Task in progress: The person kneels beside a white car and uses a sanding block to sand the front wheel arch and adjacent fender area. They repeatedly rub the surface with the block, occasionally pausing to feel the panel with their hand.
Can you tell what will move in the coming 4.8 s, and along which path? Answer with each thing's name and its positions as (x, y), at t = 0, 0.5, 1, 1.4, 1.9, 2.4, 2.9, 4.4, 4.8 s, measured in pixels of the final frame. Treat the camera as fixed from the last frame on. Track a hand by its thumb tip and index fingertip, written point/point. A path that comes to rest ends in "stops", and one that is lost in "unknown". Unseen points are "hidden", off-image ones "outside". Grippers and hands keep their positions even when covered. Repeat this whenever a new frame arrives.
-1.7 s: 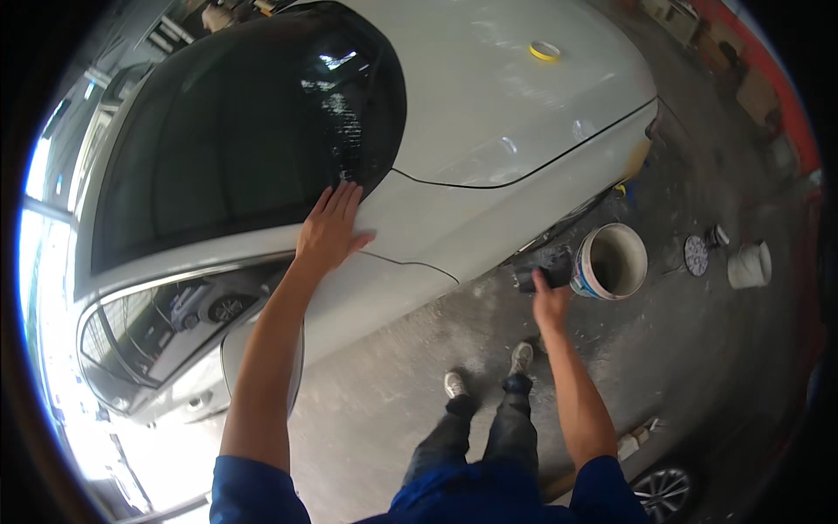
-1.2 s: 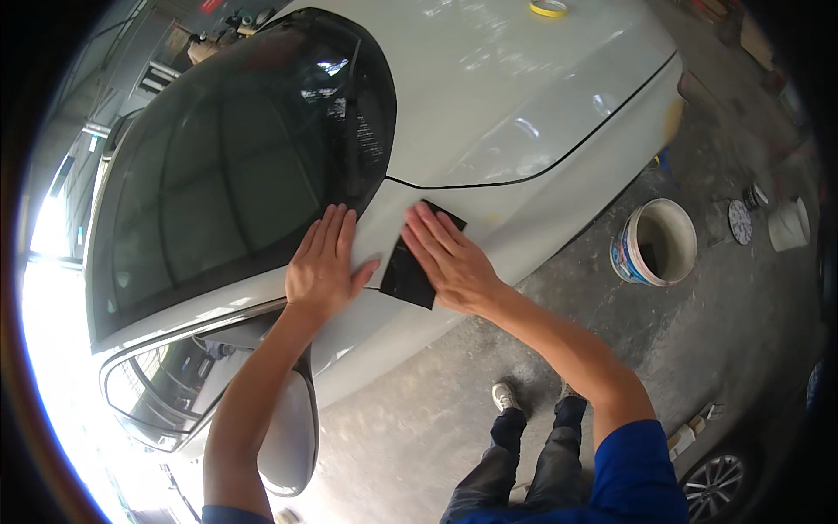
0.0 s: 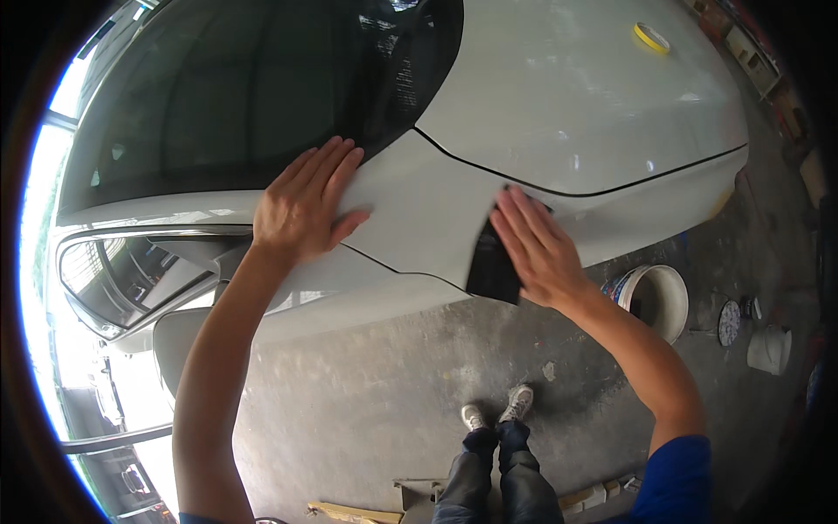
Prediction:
black sandpaper sheet: (507, 249) (481, 234) (450, 230) (431, 248) (461, 228) (459, 234) (420, 217) (430, 240) (474, 248)
left hand: (363, 206)/(358, 147) (356, 201)/(357, 143) (349, 183)/(329, 140) (342, 222)/(310, 178) (336, 243)/(309, 194) (332, 245)/(304, 197) stops
right hand: (502, 247)/(483, 206) (504, 234)/(481, 188) (481, 228)/(440, 199) (459, 240)/(410, 225) (474, 219)/(426, 201) (468, 220)/(424, 191) (458, 221)/(414, 175) (456, 237)/(407, 232) (479, 241)/(433, 234)

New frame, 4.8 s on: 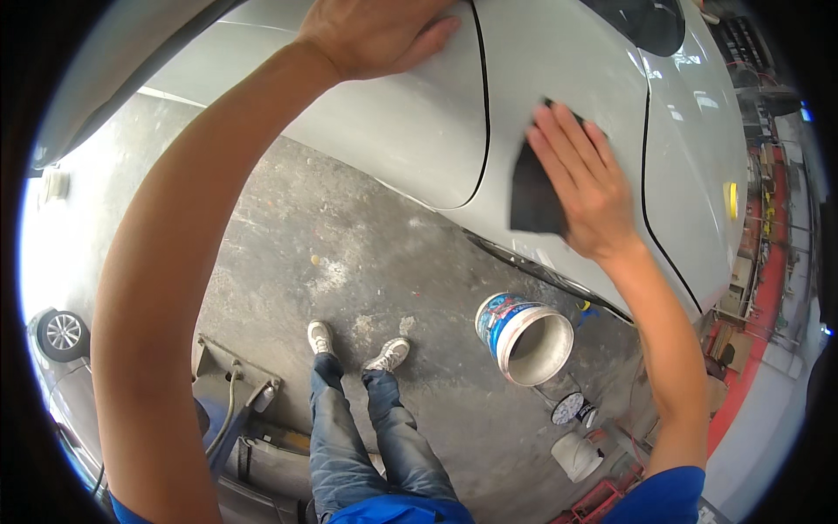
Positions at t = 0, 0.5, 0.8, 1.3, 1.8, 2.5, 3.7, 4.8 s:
black sandpaper sheet: (553, 173) (532, 159) (563, 184) (540, 174) (549, 186) (532, 180) (551, 156) (569, 114)
left hand: (445, 11)/outside (444, 11)/outside (441, 4)/outside (444, 7)/outside (445, 5)/outside (444, 7)/outside (429, 21)/outside (423, 24)/outside
right hand: (560, 172)/(531, 121) (552, 165)/(518, 117) (569, 177)/(536, 142) (556, 177)/(521, 142) (557, 179)/(526, 142) (542, 175)/(517, 133) (559, 170)/(556, 112) (546, 117)/(611, 84)

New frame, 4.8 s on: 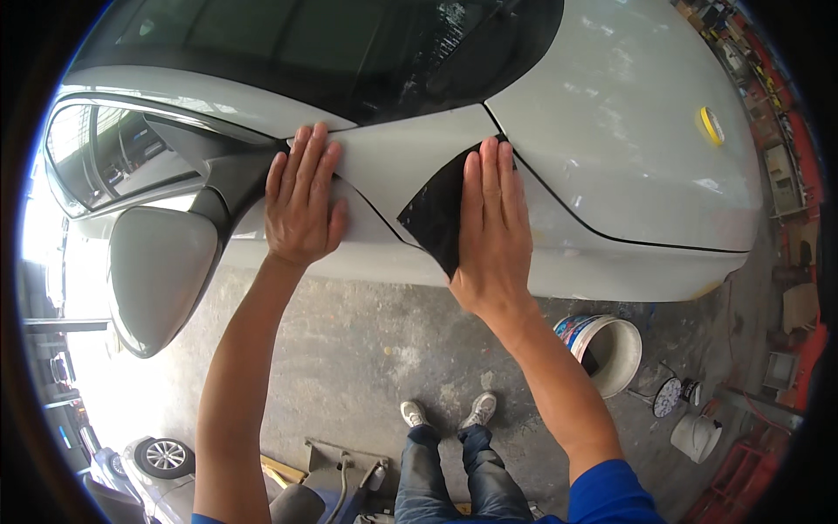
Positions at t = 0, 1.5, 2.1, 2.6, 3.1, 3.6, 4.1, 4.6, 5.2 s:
black sandpaper sheet: (454, 207) (429, 166) (465, 162) (388, 183) (461, 153) (450, 165) (452, 158) (458, 213) (384, 193)
left hand: (335, 194)/(331, 140) (354, 200)/(360, 150) (358, 204)/(359, 152) (358, 203)/(357, 153) (350, 204)/(349, 153) (346, 203)/(346, 155) (348, 202)/(348, 154) (340, 195)/(355, 148) (413, 399)/(401, 372)
right hand: (440, 220)/(477, 154) (415, 192)/(445, 128) (440, 199)/(482, 127) (389, 213)/(417, 136) (428, 190)/(464, 123) (420, 206)/(460, 130) (442, 193)/(473, 119) (468, 212)/(430, 169) (426, 187)/(365, 156)

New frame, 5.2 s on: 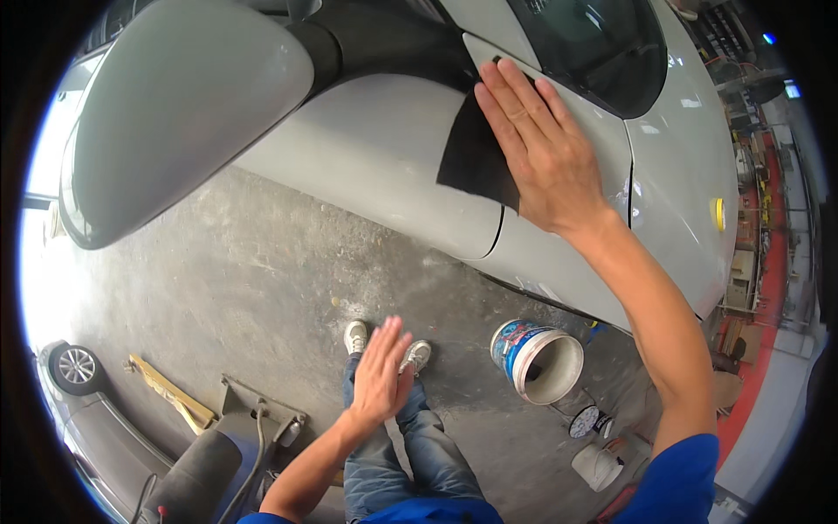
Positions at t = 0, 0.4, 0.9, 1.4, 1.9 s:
black sandpaper sheet: (490, 141) (491, 142) (483, 116) (491, 90) (523, 105)
right hand: (532, 157)/(494, 98) (525, 168)/(487, 107) (513, 151)/(476, 74) (510, 130)/(473, 58) (523, 147)/(516, 70)

